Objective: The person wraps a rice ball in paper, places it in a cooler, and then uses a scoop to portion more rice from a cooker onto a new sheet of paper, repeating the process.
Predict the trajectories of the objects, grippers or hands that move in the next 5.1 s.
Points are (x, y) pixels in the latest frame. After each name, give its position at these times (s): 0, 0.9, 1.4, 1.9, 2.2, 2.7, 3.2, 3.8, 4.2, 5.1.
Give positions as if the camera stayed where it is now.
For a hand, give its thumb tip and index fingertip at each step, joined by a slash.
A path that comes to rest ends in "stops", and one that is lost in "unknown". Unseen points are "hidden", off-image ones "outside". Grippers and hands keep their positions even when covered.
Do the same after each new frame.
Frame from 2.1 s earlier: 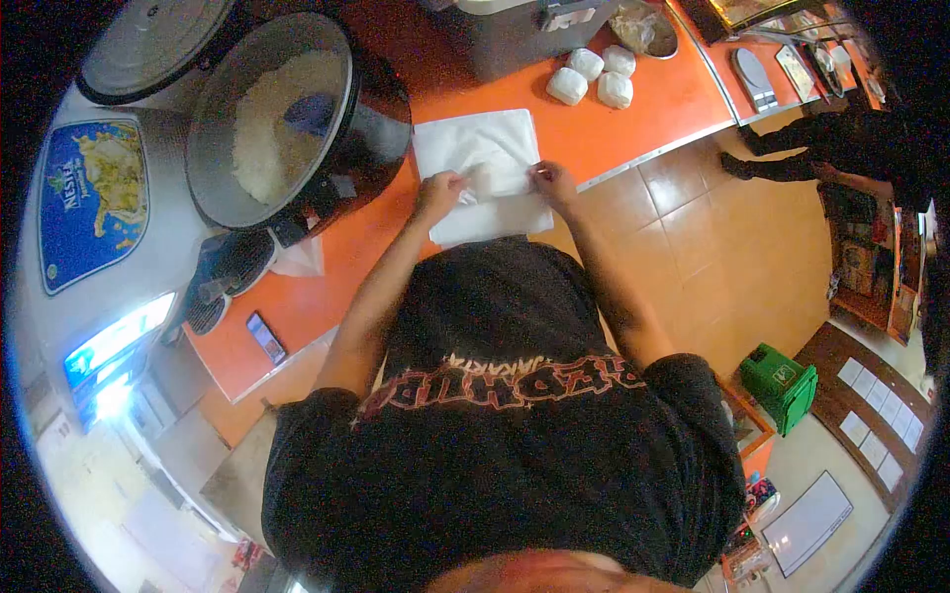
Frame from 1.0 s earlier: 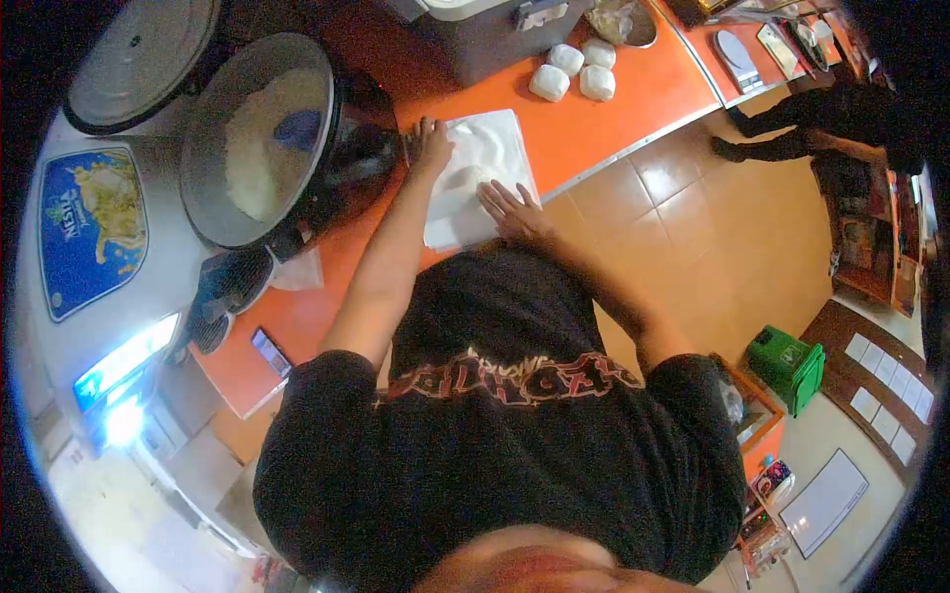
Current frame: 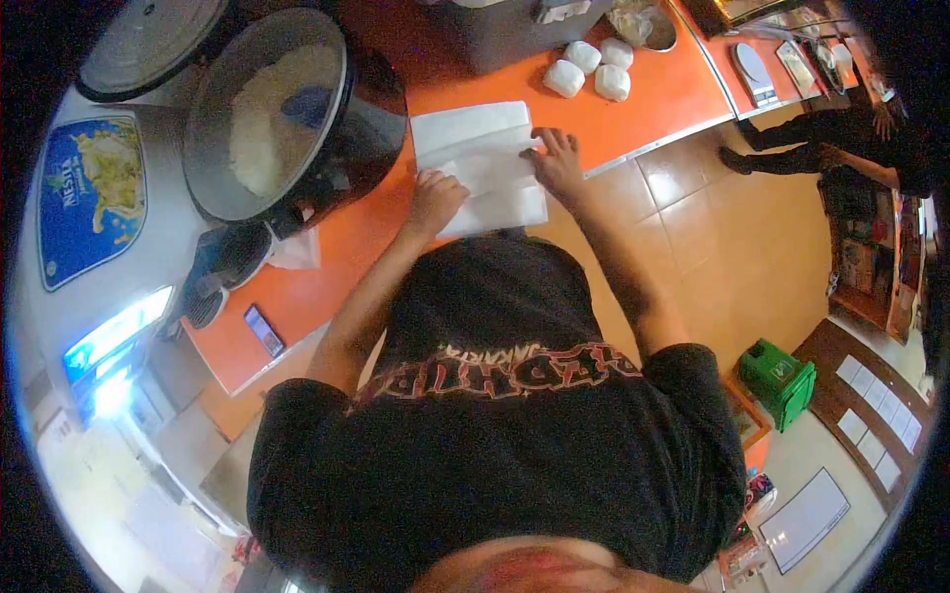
rice ball in white paper: (484, 175) (470, 189) (476, 180) (477, 176) (475, 172) (479, 173) (473, 174) (458, 177) (465, 202) (481, 26)
left hand: (462, 197)/(462, 196) (443, 188)/(438, 189) (463, 208)/(458, 195) (457, 188)/(454, 177) (456, 182)/(449, 180) (464, 194)/(462, 193) (458, 191)/(444, 184) (452, 193)/(442, 171) (446, 212)/(426, 185) (407, 208)/(399, 204)
right hand: (527, 161)/(526, 156) (488, 195)/(489, 188) (503, 188)/(503, 177) (508, 170)/(506, 162) (503, 163)/(505, 156) (502, 172)/(506, 169) (493, 162)/(498, 158) (469, 167)/(469, 150) (459, 184)/(423, 170) (492, 38)/(459, 22)

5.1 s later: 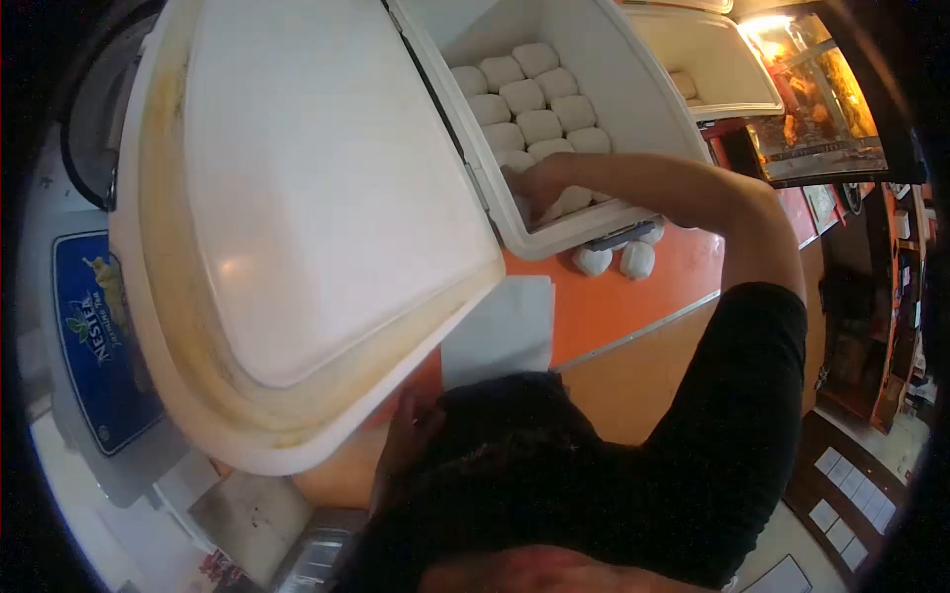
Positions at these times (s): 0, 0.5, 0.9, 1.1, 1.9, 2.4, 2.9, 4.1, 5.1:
blue plastic rice scoop: (338, 275) (337, 275) (330, 260) (271, 245) (340, 247) (362, 301) (358, 290) (501, 348) (498, 379)
left hand: (435, 413)/(427, 400) (342, 308)/(348, 290) (325, 314)/(328, 302) (260, 295)/(251, 272) (325, 262)/(324, 255) (335, 321)/(335, 320) (352, 309)/(344, 313) (483, 363)/(478, 346) (481, 378)/(468, 361)
right hand: (531, 224)/(501, 188) (523, 148)/(537, 139) (512, 362)/(507, 316) (513, 367)/(502, 316) (389, 383)/(401, 275) (389, 377)/(402, 275) (395, 378)/(403, 277) (524, 369)/(533, 312) (533, 392)/(537, 356)

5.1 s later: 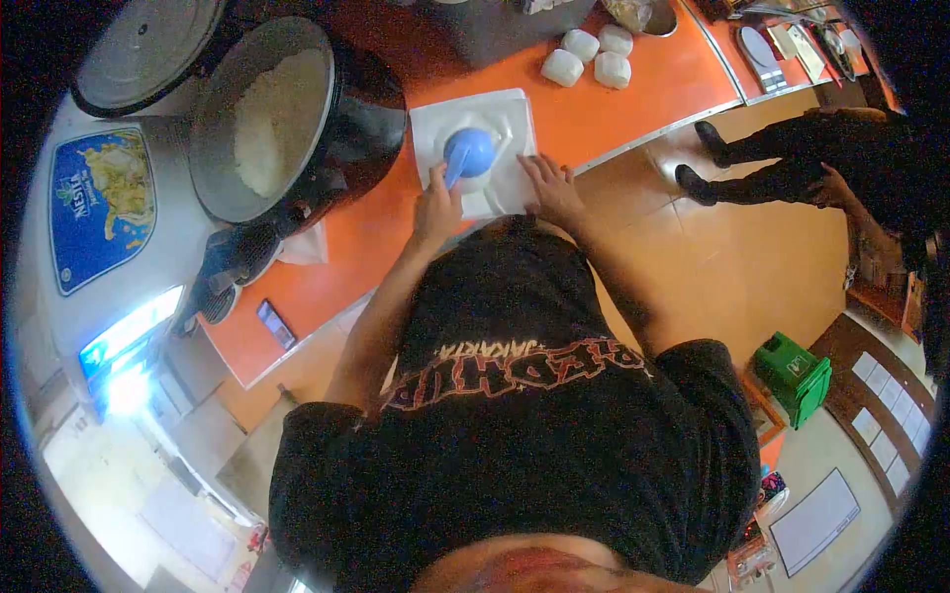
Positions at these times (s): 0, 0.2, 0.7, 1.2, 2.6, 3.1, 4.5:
blue plastic rice scoop: (468, 154) (366, 112) (290, 112) stops
left hand: (459, 183)/(442, 166) (365, 169)/(335, 157) (431, 199)/(430, 188) (482, 205)/(477, 192) (473, 208)/(467, 197) (467, 176)/(454, 180) (464, 129)/(454, 115)
right hand: (527, 208)/(522, 162) (532, 199)/(516, 180) (545, 188)/(539, 179) (533, 184)/(532, 177) (509, 184)/(510, 179) (521, 169)/(531, 170) (498, 225)/(486, 195)

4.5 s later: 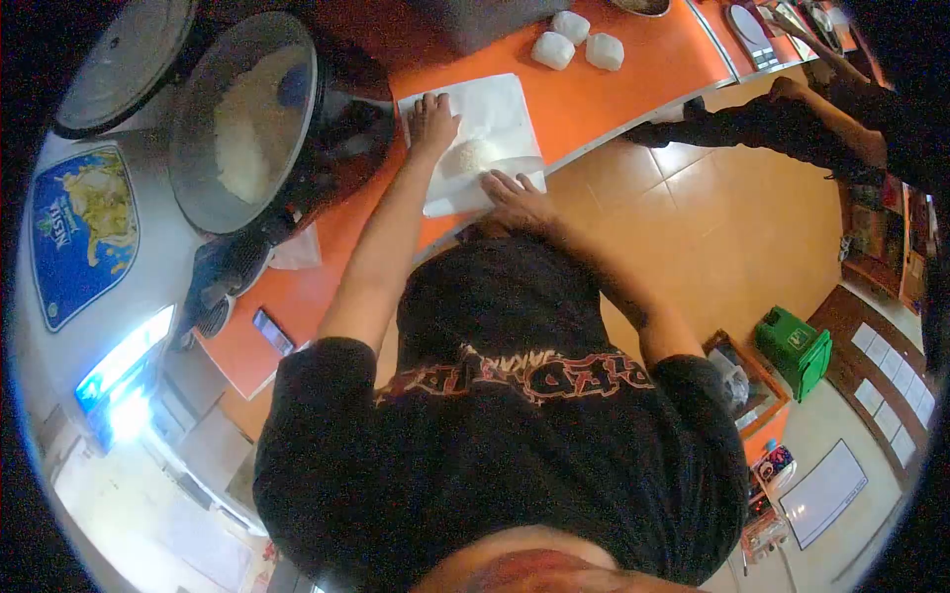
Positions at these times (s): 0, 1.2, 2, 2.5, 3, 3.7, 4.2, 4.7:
white wrapping paper sheet: (475, 148) (473, 152) (474, 172) (477, 173) (480, 170) stops
left hand: (455, 118)/(444, 103) (473, 193)/(472, 186) (474, 204)/(471, 193) (424, 155)/(422, 159) (459, 196)/(451, 184) (455, 161)/(445, 144) (454, 161)/(449, 160) (458, 175)/(455, 177)
right hand: (497, 215)/(483, 184) (516, 124)/(505, 110) (481, 170)/(480, 164) (487, 186)/(490, 181) (511, 184)/(510, 175) (503, 156)/(506, 135) (511, 164)/(509, 163) (502, 172)/(509, 164)

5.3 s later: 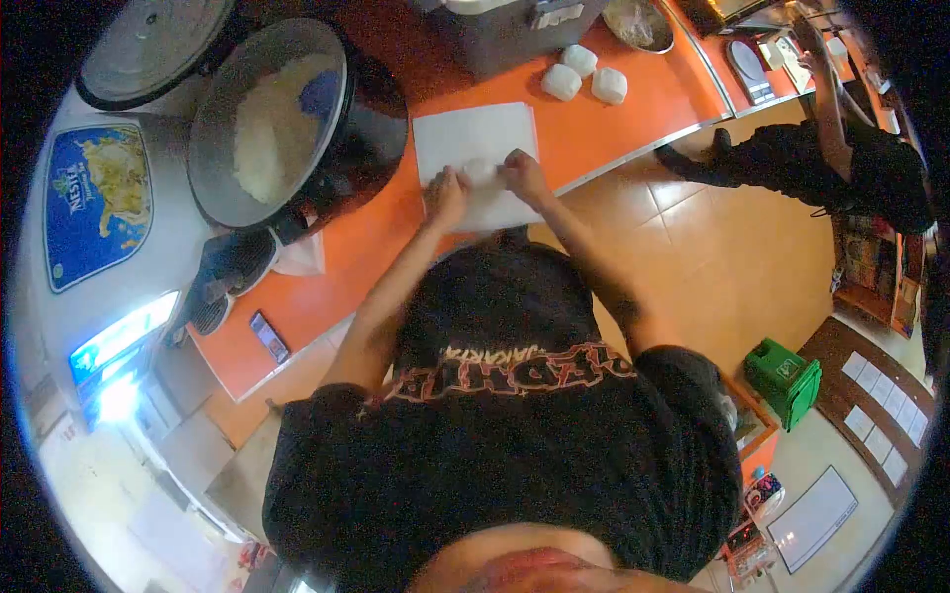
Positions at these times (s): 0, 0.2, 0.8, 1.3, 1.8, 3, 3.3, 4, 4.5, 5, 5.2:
blue plastic rice scoop: (318, 93) (318, 93) (318, 93) (318, 93) hidden (323, 105) (325, 103) (309, 108) (323, 143) (342, 131) (335, 138)
rice ball in white paper: (479, 176) (469, 169) (455, 177) (464, 182) outside hidden hidden hidden hidden hidden hidden
white wrapping paper sheet: (479, 176) (469, 169) (455, 177) (464, 182) outside hidden hidden hidden hidden hidden hidden
left hand: (463, 183)/(453, 171) (459, 176)/(450, 164) (431, 188)/(423, 175) (439, 183)/(409, 165) (418, 199)/(412, 198) (318, 134)/(309, 137) (325, 135)/(319, 143) (284, 120)/(284, 122) (314, 163)/(309, 174) (316, 156)/(319, 157) (322, 165)/(321, 167)
right hand: (497, 171)/(500, 164) (492, 157)/(492, 144) (466, 154)/(461, 146) (460, 164)/(435, 158) outside outside (429, 94)/(440, 89) (336, 157)/(359, 54) (325, 147)/(361, 58) stops

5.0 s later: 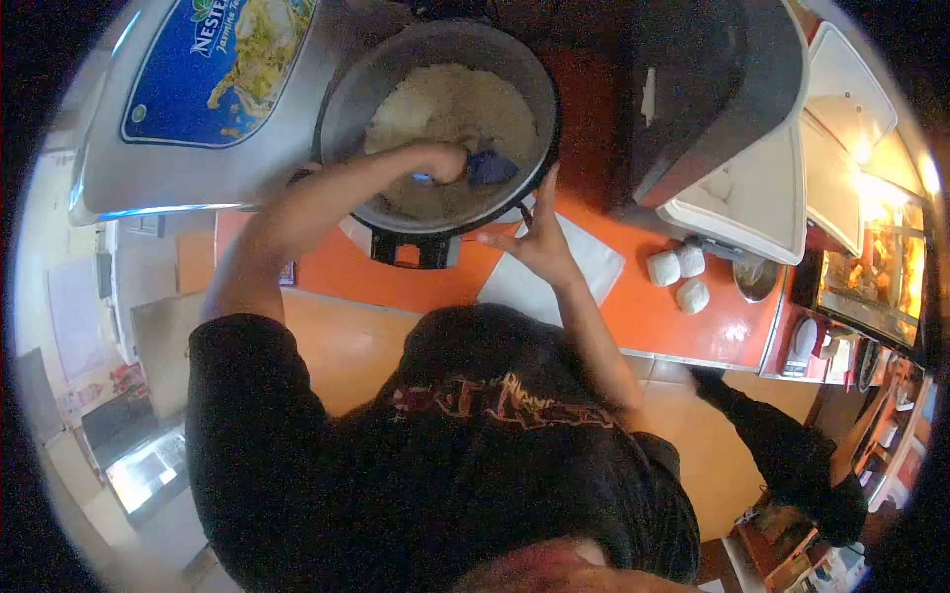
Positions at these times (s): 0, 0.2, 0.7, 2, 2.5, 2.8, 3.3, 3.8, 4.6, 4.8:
blue plastic rice scoop: (481, 169) (473, 178) (481, 143) (548, 284) (556, 282) (455, 146) hidden hidden hidden hidden
white rice ball: hidden hidden (493, 140) hidden (546, 283) stops
left hand: (446, 174)/(446, 174) (447, 193)/(444, 195) (439, 158)/(421, 159) (520, 292)/(522, 280) (521, 293)/(516, 270) (429, 182)/(408, 148) (516, 326)/(518, 314) (528, 311)/(532, 305) (524, 316)/(520, 311) (543, 306)/(534, 298)
right hand: (480, 237)/(559, 164) (478, 241)/(558, 163) (497, 238)/(557, 166) (556, 330)/(592, 280) (556, 333)/(592, 288) (572, 349)/(574, 341) (564, 338)/(566, 333) (579, 325)/(581, 324) (569, 344)/(571, 335) (582, 329)/(585, 325)

